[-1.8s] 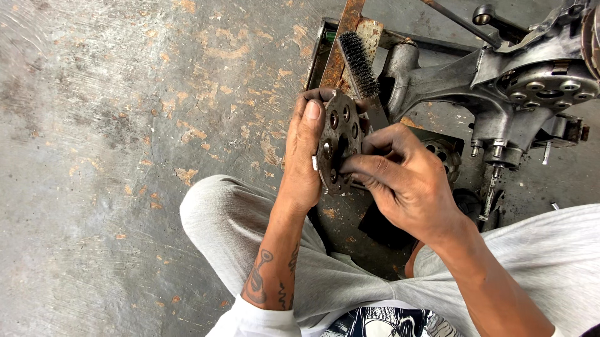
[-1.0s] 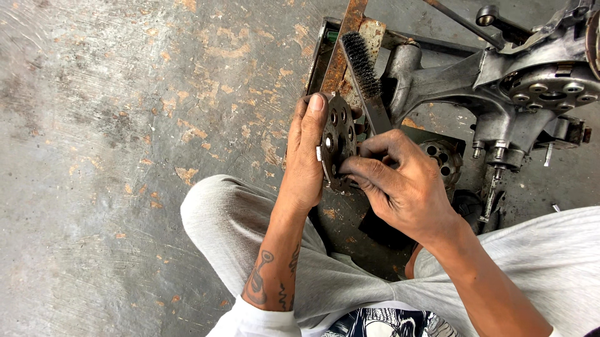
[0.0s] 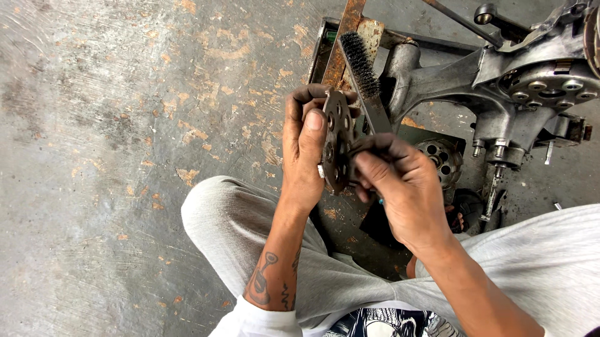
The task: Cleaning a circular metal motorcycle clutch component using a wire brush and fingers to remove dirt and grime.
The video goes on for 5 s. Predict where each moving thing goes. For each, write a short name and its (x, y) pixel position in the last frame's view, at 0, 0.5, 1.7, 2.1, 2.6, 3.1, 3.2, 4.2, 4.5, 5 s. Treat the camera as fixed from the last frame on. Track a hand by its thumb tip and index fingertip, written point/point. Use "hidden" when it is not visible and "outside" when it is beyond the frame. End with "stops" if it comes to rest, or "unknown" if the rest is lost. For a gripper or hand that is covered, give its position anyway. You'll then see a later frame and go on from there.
round metal clutch plate with holes: (337, 142) (337, 140) (288, 129) (314, 127) (300, 138) (294, 133) (306, 131) (336, 135) (306, 126) (290, 122)
black wire brush: (366, 84) (366, 84) (366, 84) (377, 82) (327, 125) (323, 124) (332, 108) (405, 124) (392, 93) (381, 106)
left hand: (316, 117)/(329, 98) (310, 112)/(328, 97) (238, 101)/(283, 93) (273, 99)/(310, 86) (270, 113)/(286, 88) (267, 114)/(267, 93) (275, 111)/(279, 89) (281, 196)/(300, 80) (275, 134)/(283, 78) (261, 135)/(259, 72)
right hand: (359, 160)/(356, 153) (347, 176)/(360, 180) (339, 131)/(341, 126) (390, 121)/(393, 110) (350, 175)/(342, 199) (349, 173)/(339, 192) (347, 172)/(334, 193) (367, 155)/(373, 189) (385, 148)/(378, 145) (376, 141)/(386, 127)

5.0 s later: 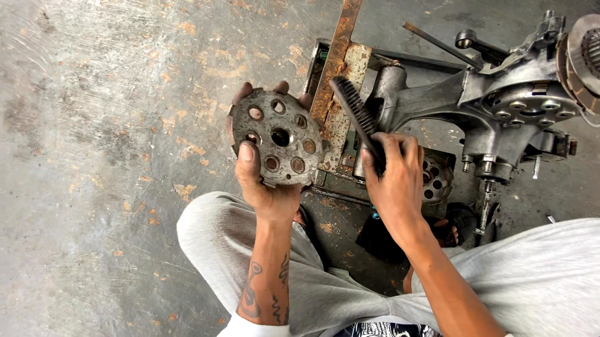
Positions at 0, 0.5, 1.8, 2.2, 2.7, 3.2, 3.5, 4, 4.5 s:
round metal clutch plate with holes: (277, 137) (287, 135) (306, 146) (314, 146) (331, 156) (336, 155) (316, 150) (309, 156) (300, 139)
left hand: (249, 149)/(249, 89) (264, 141)/(263, 86) (309, 167)/(290, 98) (271, 160)/(302, 92) (296, 120)/(348, 114) (301, 119)/(350, 113) (256, 134)/(326, 92) (251, 156)/(310, 99) (235, 152)/(282, 81)
right hand: (365, 152)/(375, 139) (330, 163)/(328, 144) (336, 175)/(341, 179) (333, 177)/(332, 170) (347, 170)/(326, 182) (360, 178)/(356, 167) (336, 200)/(336, 190) (316, 204)/(316, 196) (359, 170)/(354, 168)

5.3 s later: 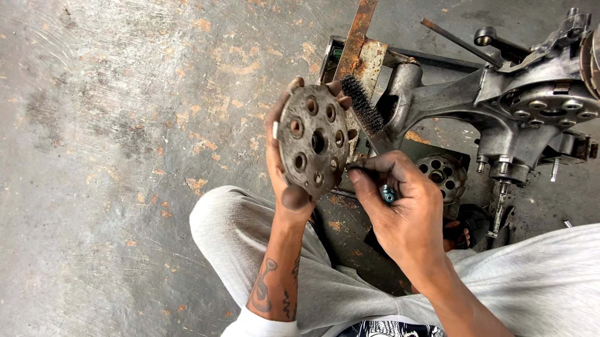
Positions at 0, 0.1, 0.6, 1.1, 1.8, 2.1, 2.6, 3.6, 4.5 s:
round metal clutch plate with holes: (314, 141) (322, 144) (329, 142) (335, 143) (340, 148) (339, 147) (329, 143) (346, 153) (338, 158)
left hand: (293, 206)/(298, 84) (311, 216)/(305, 90) (342, 181)/(316, 95) (272, 146)/(343, 107) (284, 115)/(351, 116) (289, 114)/(350, 110) (304, 160)/(319, 107) (355, 196)/(351, 115) (306, 119)/(353, 123)
right hand: (354, 173)/(362, 177) (352, 173)/(360, 177) (353, 168)/(362, 175) (353, 170)/(344, 166) (355, 189)/(346, 184) (353, 188)/(345, 182) (346, 172)/(344, 168) (358, 173)/(367, 183) (372, 186)/(352, 192)

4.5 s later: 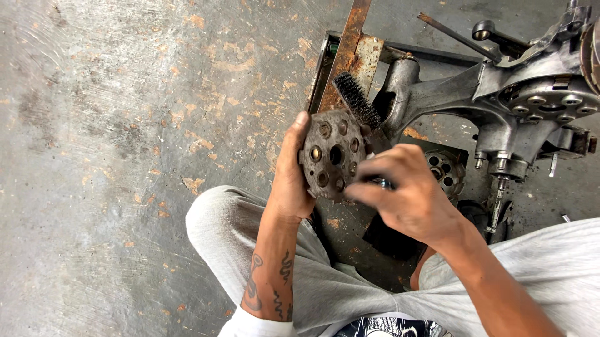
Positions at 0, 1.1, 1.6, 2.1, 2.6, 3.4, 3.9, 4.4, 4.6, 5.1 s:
round metal clutch plate with holes: (334, 154) (314, 140) (314, 147) (317, 148) (326, 149) (351, 169) (355, 166) (355, 163) (354, 162) (358, 157)
left hand: (301, 116)/(348, 119) (288, 160)/(294, 85) (258, 137)/(333, 90) (273, 141)/(331, 91) (308, 183)/(324, 102) (245, 131)/(370, 94) (312, 129)/(351, 136) (318, 132)/(351, 134) (323, 134)/(351, 134) (341, 147)/(351, 133)
right hand: (368, 183)/(348, 189) (357, 177)/(350, 168) (340, 190)/(337, 178) (335, 188)/(335, 178) (345, 174)/(339, 167) (389, 162)/(390, 154) (402, 154)/(406, 150) (389, 151)/(391, 143) (388, 150)/(389, 142) (378, 137)/(375, 137)

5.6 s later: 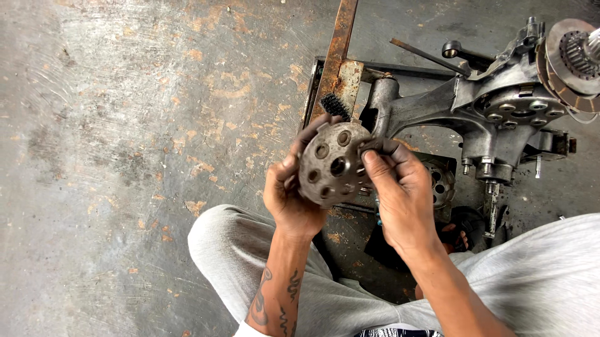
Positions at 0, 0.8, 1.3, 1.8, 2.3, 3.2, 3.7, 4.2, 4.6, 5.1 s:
round metal clutch plate with holes: (336, 164) (340, 167) (342, 165) (334, 154) (341, 158) (333, 151) (323, 142) (322, 141) (308, 159) (311, 159)
left hand: (291, 158)/(323, 117) (313, 153)/(345, 130) (323, 155)/(351, 124) (313, 151)/(328, 111) (293, 173)/(309, 138) (291, 152)/(324, 131) (297, 151)/(314, 108) (254, 154)/(286, 119) (242, 163)/(290, 131) (247, 172)/(302, 133)
right hand: (370, 151)/(362, 145) (347, 158)/(350, 151) (348, 151)/(345, 150) (357, 144)/(347, 141) (375, 146)/(370, 144) (323, 187)/(323, 179) (317, 172)/(313, 171) (357, 164)/(350, 160) (323, 202)/(321, 192) (321, 193)/(318, 188)

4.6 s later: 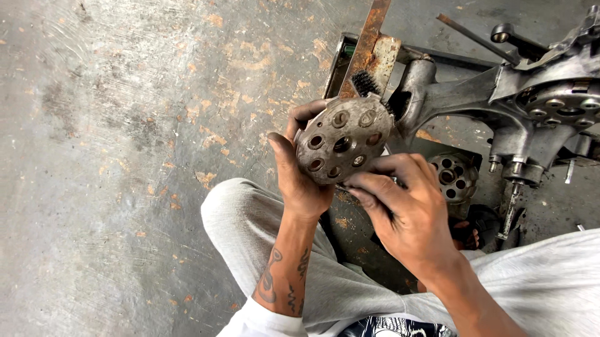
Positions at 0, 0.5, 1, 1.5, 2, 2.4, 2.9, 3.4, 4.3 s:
round metal clutch plate with holes: (343, 141) (348, 142) (347, 141) (336, 135) (334, 134) (331, 128) (338, 133) (341, 133) (335, 131)
left hand: (272, 138)/(324, 109) (279, 149)/(339, 113) (280, 146)/(343, 112) (274, 141)/(323, 107) (262, 121)/(310, 94) (291, 128)/(313, 108) (288, 125)/(320, 90) (295, 126)/(326, 91) (291, 131)/(313, 89)
right hand: (352, 189)/(351, 178) (349, 179)/(346, 174) (350, 177)/(346, 170) (342, 172)/(342, 169) (373, 164)/(371, 161) (358, 176)/(352, 168) (350, 173)/(351, 164) (345, 171)/(343, 167) (351, 165)/(354, 162)

